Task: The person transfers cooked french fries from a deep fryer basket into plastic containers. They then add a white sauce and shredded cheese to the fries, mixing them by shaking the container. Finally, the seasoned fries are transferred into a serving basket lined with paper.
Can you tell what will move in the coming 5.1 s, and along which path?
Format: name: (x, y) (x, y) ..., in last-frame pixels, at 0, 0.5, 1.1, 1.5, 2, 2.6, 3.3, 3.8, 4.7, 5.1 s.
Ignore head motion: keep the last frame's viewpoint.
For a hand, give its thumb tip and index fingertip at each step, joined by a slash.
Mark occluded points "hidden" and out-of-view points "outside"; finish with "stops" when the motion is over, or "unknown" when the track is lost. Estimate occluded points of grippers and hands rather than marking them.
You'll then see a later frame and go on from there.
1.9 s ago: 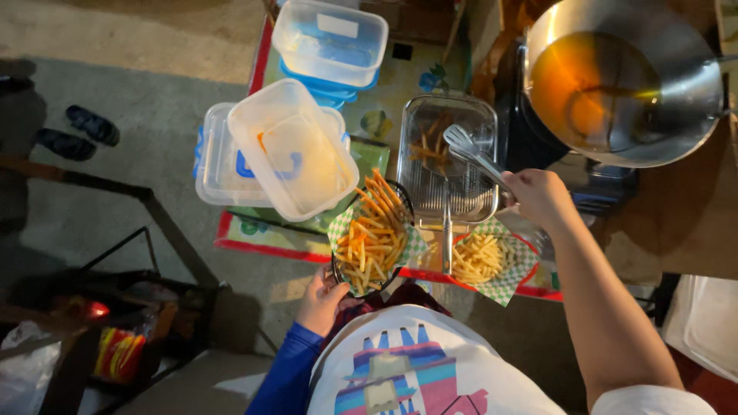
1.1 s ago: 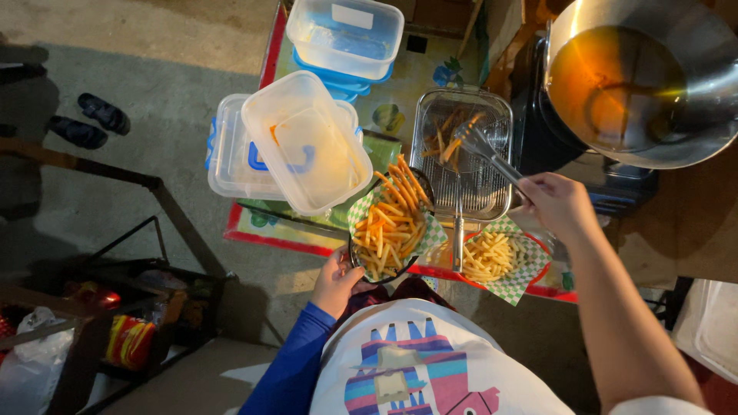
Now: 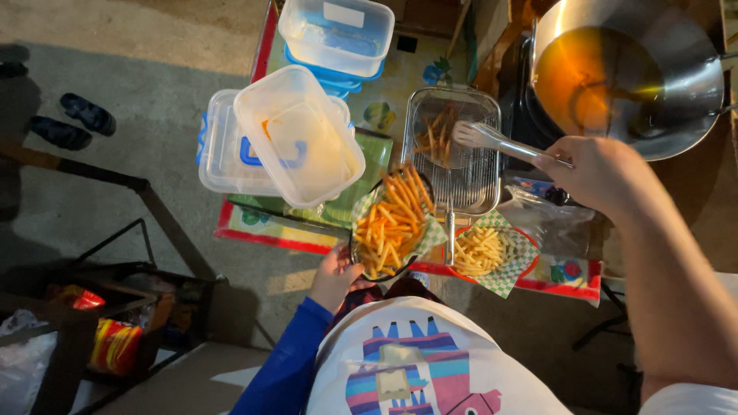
black paper-lined basket of seasoned fries: (392, 226) (380, 235) (382, 230) (388, 221) (395, 220) (386, 229) (391, 228) (391, 226) (395, 221) (389, 218)
metal tongs: (505, 145) (478, 146) (489, 151) (550, 236) (542, 302) (474, 167) (459, 159) (478, 176) (544, 297) (555, 286)
bunch of browned fries: (434, 139) (434, 139) (434, 139) (434, 139) (434, 139) (434, 139) (434, 139) (449, 146) (527, 251) (509, 257)
left hand: (359, 266)/(358, 246) (351, 281)/(349, 261) (352, 275)/(349, 252) (353, 260)/(356, 240) (355, 254)/(360, 234) (351, 271)/(352, 251) (357, 270)/(356, 248) (353, 264)/(356, 246) (357, 256)/(361, 237) (352, 255)/(357, 233)
right hand: (536, 164)/(543, 161) (498, 161)/(502, 166) (499, 166)/(506, 165) (570, 270)/(573, 272) (547, 330)/(553, 333) (498, 178)/(499, 193) (474, 169)/(470, 179) (499, 195)/(493, 204) (557, 319)/(561, 323) (566, 308)/(574, 312)

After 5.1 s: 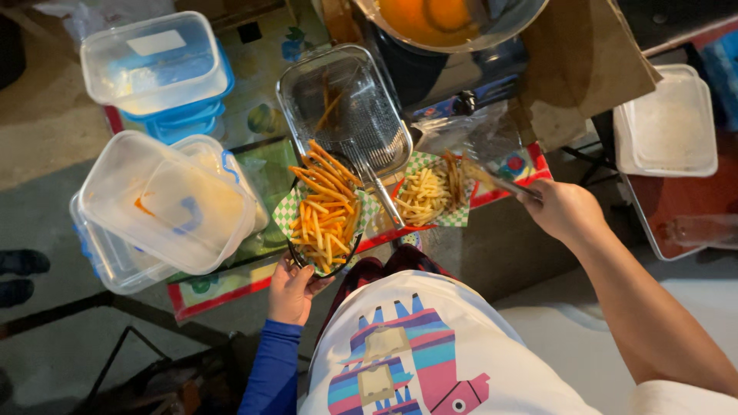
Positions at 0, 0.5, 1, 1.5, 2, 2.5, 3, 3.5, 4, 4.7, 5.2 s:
metal tongs: (502, 182) (363, 119) (341, 112) (359, 115) (492, 157) (499, 178) (512, 180) (504, 182) (497, 183) (430, 148) (362, 131)
few browned fries: (327, 106) (327, 106) (315, 114) (329, 116) (453, 137) (463, 168) (463, 168) hidden hidden hidden hidden
left hand: (310, 267)/(304, 245) (314, 271)/(306, 253) (315, 275)/(304, 257) (313, 271)/(305, 254) (313, 260)/(307, 240) (312, 261)/(306, 242) (312, 260)/(306, 242) (312, 261)/(306, 242) (311, 263)/(305, 242) (312, 271)/(303, 250) (322, 285)/(309, 265)
right hand: (519, 197)/(529, 195) (391, 121)/(402, 138) (365, 112)/(369, 120) (393, 122)/(394, 131) (523, 168)/(524, 178) (528, 188)/(532, 192) (539, 190)/(544, 191) (528, 192)/(532, 190) (519, 196)/(525, 191) (464, 168)/(468, 163) (393, 140)/(400, 122)

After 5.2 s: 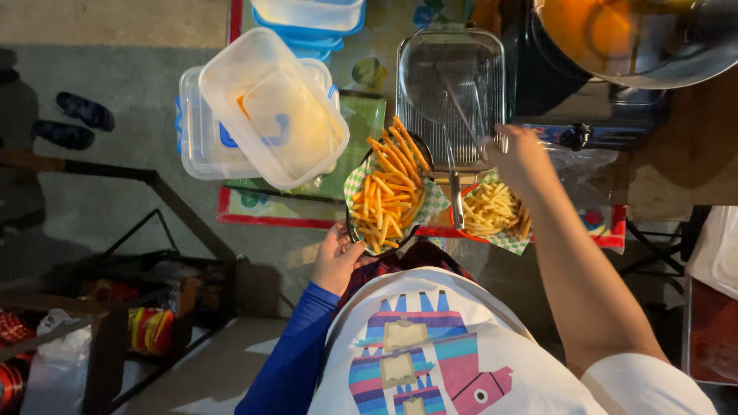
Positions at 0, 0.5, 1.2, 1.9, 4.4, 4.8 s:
black paper-lined basket of seasoned fries: (389, 191) (366, 223) (369, 217) (378, 185) stops
metal tongs: (470, 118) (442, 84) stops
left hand: (361, 245)/(356, 222) (339, 272)/(336, 253) (359, 244)/(357, 237) (325, 265)/(331, 275) (211, 241)/(198, 235) (209, 210)/(194, 196)
right hand: (488, 140)/(502, 125) (566, 223)/(571, 219) (548, 229)/(553, 218) (485, 30)/(482, 30) unknown

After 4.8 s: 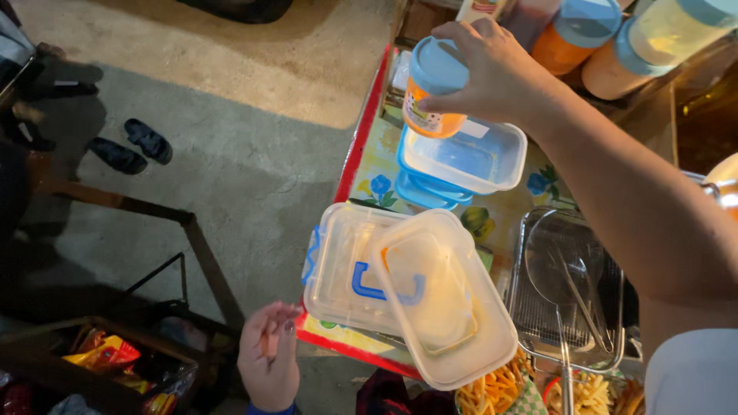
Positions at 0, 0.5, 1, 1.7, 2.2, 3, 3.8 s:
small labeled seasoning jar with blue lid: (438, 88) (510, 220) (494, 209) (486, 204) stops
large jar of orange powder: (573, 37) (573, 37) (573, 37) (568, 33) (602, 123) outside outside
large round blue jar lid: (589, 17) (589, 17) (589, 17) (576, 6) (628, 94) outside outside
left hand: (289, 325)/(279, 305) (284, 290)/(274, 269) (292, 292)/(285, 267) (284, 331)/(274, 308) (388, 367)/(381, 316) (508, 405)/outside (525, 408)/outside
right hand: (434, 114)/(440, 30) (507, 247)/(510, 182) (492, 237)/(516, 205) (553, 46)/(586, 2) (575, 146)/(614, 42) outside outside

